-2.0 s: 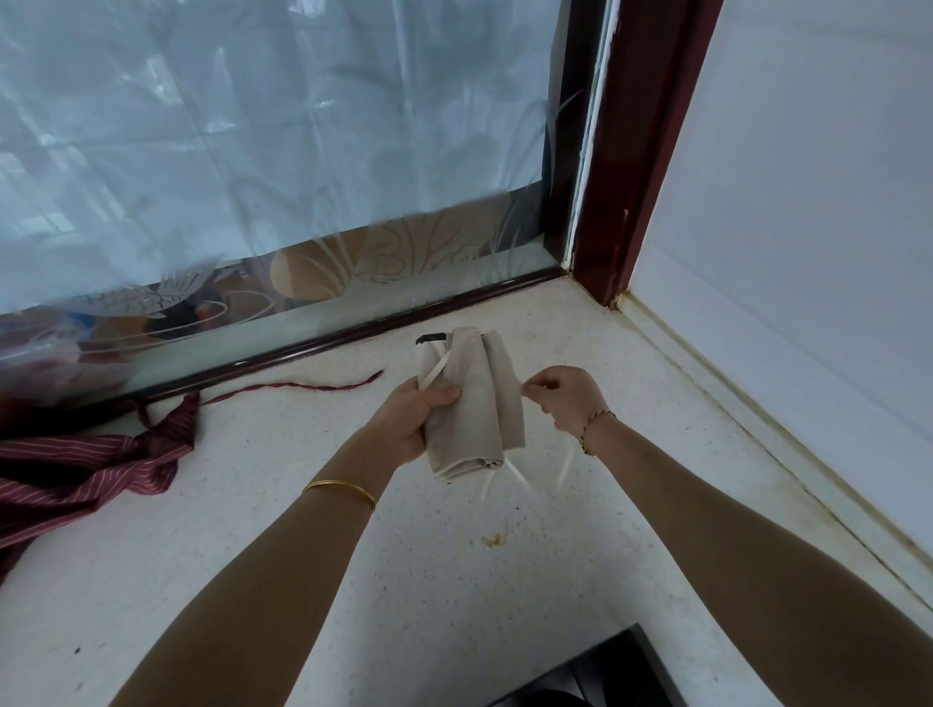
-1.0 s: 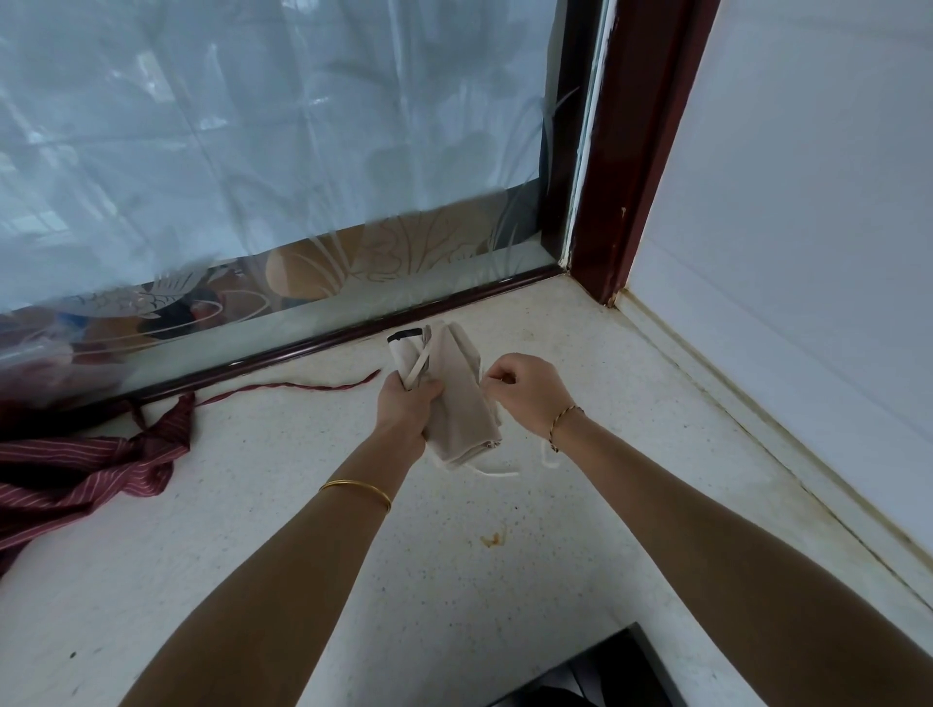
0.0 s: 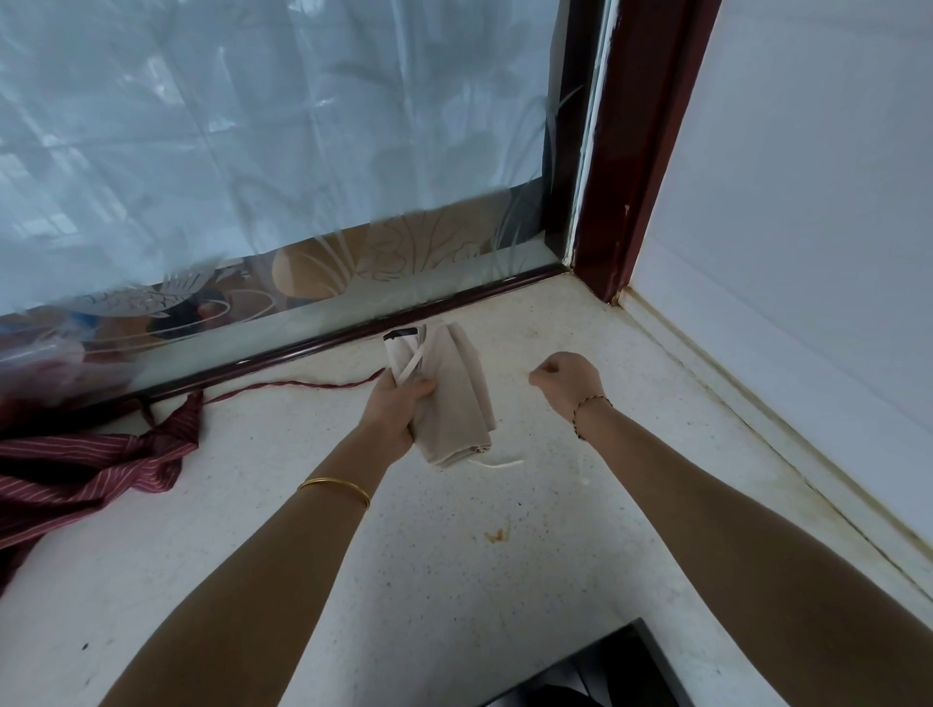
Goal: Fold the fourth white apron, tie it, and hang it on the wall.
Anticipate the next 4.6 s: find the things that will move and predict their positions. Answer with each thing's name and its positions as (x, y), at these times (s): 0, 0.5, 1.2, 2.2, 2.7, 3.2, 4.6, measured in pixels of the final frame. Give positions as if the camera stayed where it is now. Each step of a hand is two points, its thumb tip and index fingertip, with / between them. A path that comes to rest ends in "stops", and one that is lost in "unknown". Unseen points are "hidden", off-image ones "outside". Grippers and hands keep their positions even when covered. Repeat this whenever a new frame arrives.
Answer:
white apron with black print: (448, 394) (443, 381) (458, 373) (475, 390) (483, 390) (481, 385) (455, 377)
left hand: (438, 380)/(428, 365) (438, 381)/(432, 367) (453, 368)/(456, 364) (475, 387)/(457, 371) (451, 382)/(475, 365) (450, 378)/(476, 375) (433, 368)/(441, 359)
right hand: (535, 373)/(540, 384) (449, 403)/(453, 419) (443, 423)/(447, 421) (467, 377)/(479, 371) (474, 374)/(488, 375) (481, 366)/(499, 366) (488, 385)/(483, 411)

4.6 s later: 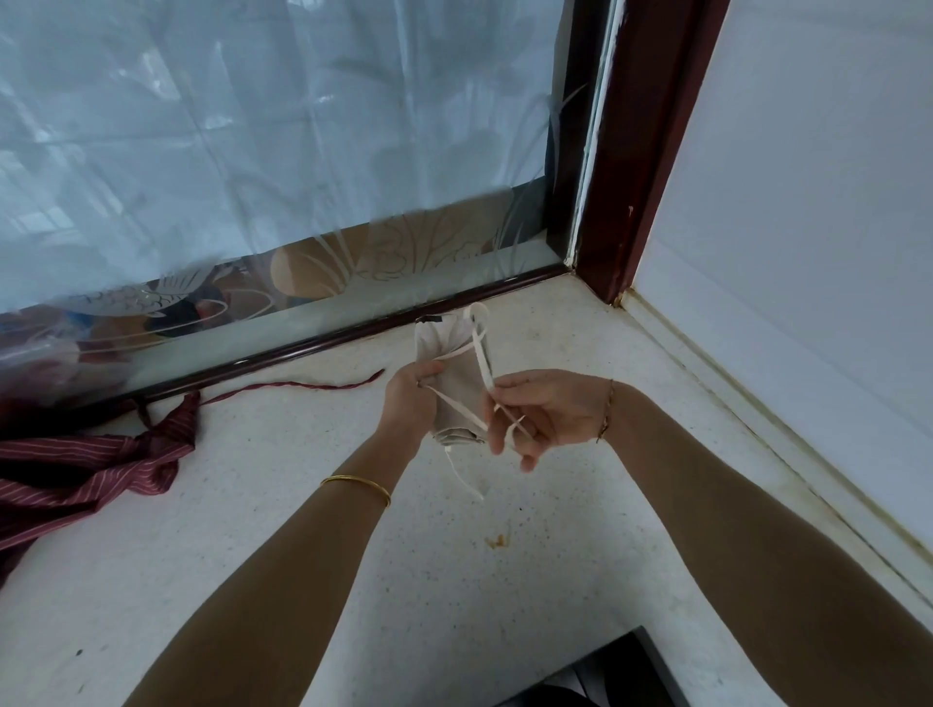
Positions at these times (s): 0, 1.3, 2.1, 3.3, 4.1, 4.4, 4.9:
white apron with black print: (456, 382) (559, 445) (499, 406) (491, 473) (522, 513) (511, 546) (507, 539)
left hand: (434, 372)/(442, 362) (514, 417)/(523, 413) (468, 398)/(474, 377) (457, 432)/(469, 442) (532, 461)/(535, 476) (488, 512)/(508, 499) (509, 499)/(509, 495)
right hand: (490, 392)/(485, 419) (527, 407)/(524, 413) (525, 405)/(538, 429) (505, 451)/(506, 453) (518, 491)/(517, 482) (504, 522)/(509, 506) (496, 483)/(497, 477)

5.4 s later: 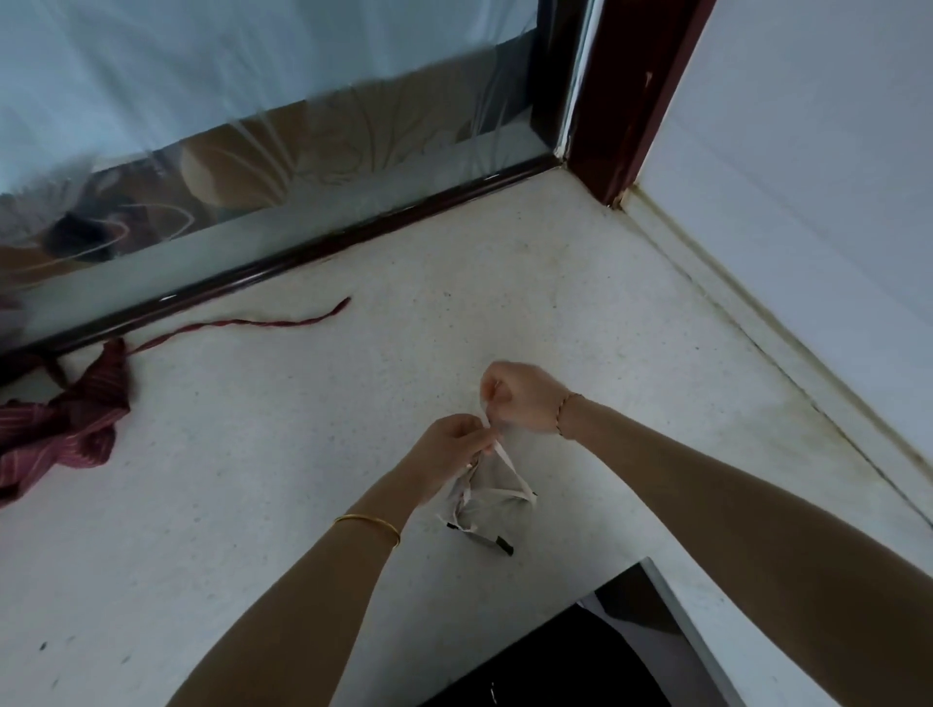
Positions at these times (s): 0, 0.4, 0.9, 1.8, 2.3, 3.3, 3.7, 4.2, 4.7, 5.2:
white apron with black print: (496, 484) (489, 491) (485, 472) (491, 473) (492, 462) (489, 479) (486, 471) (487, 477) (483, 477) (477, 462)
left hand: (492, 437)/(484, 451) (480, 434)/(481, 442) (479, 441)/(467, 432) (476, 434)/(482, 430) (476, 423)/(482, 439) (488, 443)/(492, 451) (478, 459)/(485, 449) (475, 460)/(480, 441) (472, 430)/(471, 431) (462, 430)/(453, 435)
right hand: (499, 409)/(485, 400) (481, 430)/(458, 404) (506, 458)/(523, 462) (507, 413)/(515, 431) (528, 442)/(529, 450) (489, 450)/(493, 439) (482, 463)/(509, 476) (473, 455)/(476, 456) (487, 442)/(477, 446) (502, 440)/(494, 445)

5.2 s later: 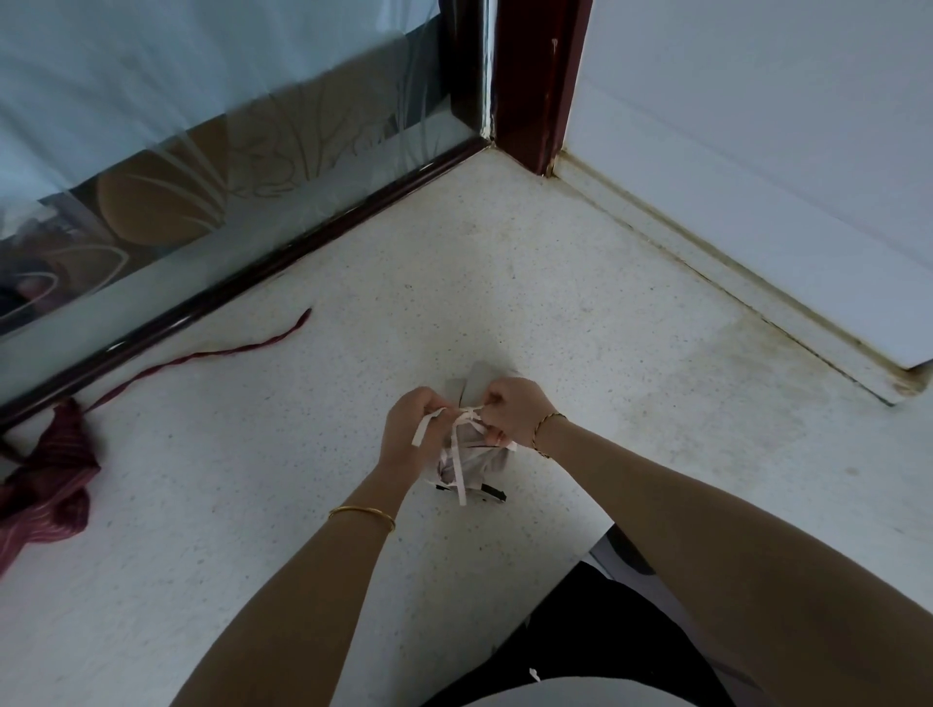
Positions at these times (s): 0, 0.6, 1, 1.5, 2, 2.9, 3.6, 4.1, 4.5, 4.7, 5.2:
white apron with black print: (474, 437) (475, 425) (496, 434) (520, 427) (710, 214) hidden hidden hidden hidden hidden hidden
left hand: (452, 410)/(444, 416) (430, 377)/(432, 355) (487, 418)/(488, 413) (519, 396)/(507, 409) (683, 147)/(678, 149) unknown
right hand: (493, 410)/(486, 417) (513, 400)/(507, 411) (523, 398)/(516, 395) (572, 376)/(556, 381) (718, 187)/(722, 198) unknown

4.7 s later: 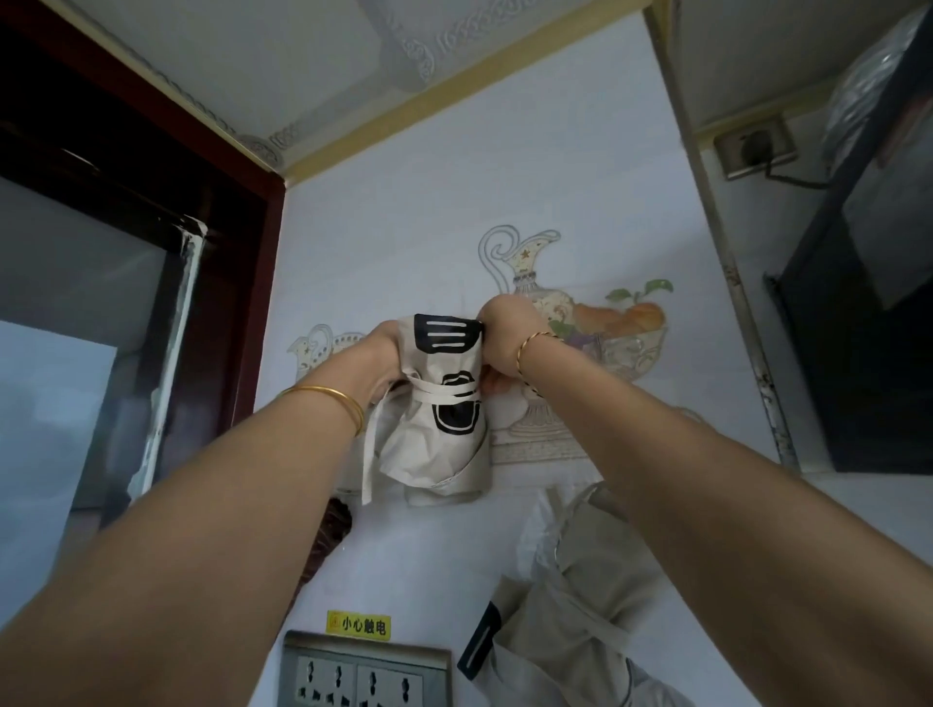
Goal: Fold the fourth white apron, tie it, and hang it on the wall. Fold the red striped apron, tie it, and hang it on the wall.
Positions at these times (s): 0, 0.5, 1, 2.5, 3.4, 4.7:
white apron with black print: (440, 405) (451, 437) (461, 462) hidden hidden hidden
left hand: (419, 339)/(434, 346) (421, 367)/(443, 392) (431, 387)/(428, 373) unknown
right hand: (491, 346)/(488, 358) (508, 382)/(492, 388) (522, 423)/(511, 394) unknown

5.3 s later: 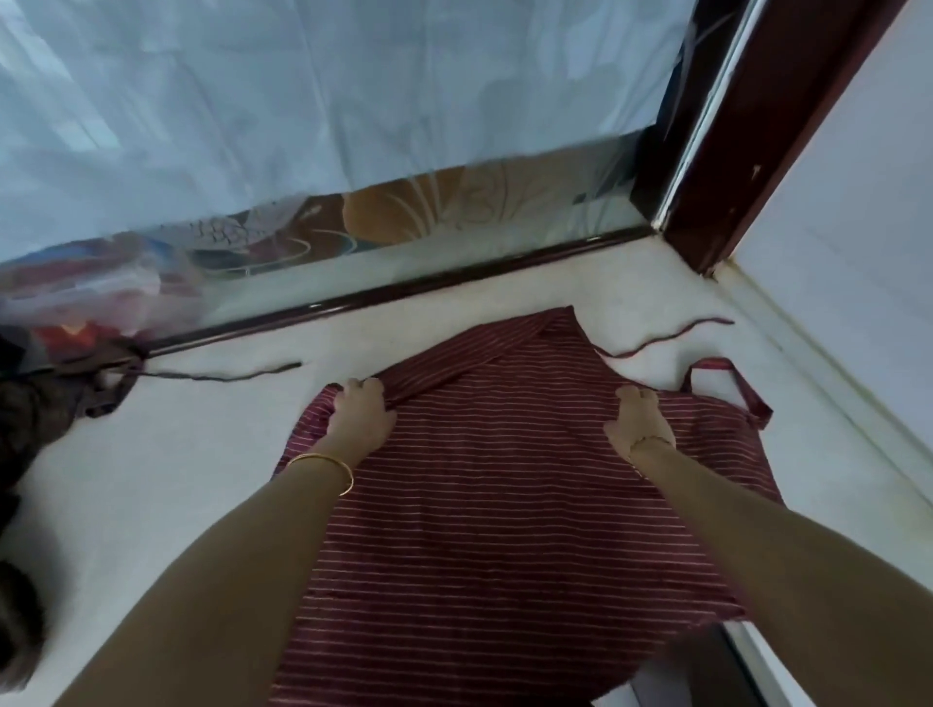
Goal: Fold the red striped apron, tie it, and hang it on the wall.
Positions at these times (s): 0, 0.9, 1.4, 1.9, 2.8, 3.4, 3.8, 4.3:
red striped apron: (518, 503) (482, 453) (506, 438) (517, 428) (539, 360) (511, 437) (485, 456) (473, 451)
left hand: (391, 413)/(375, 390) (344, 333)/(342, 301) (440, 422)/(427, 388) (528, 576)/(534, 545) (391, 415)/(399, 408) (371, 464)/(359, 434) (362, 422)/(362, 421) (328, 393)/(319, 395)
right hand: (612, 422)/(620, 395) (599, 340)/(596, 321) (543, 404)/(551, 369) (614, 479)/(597, 464) (676, 355)/(651, 335) (626, 350)/(618, 357) (520, 359)/(505, 358) (484, 338)/(465, 311)

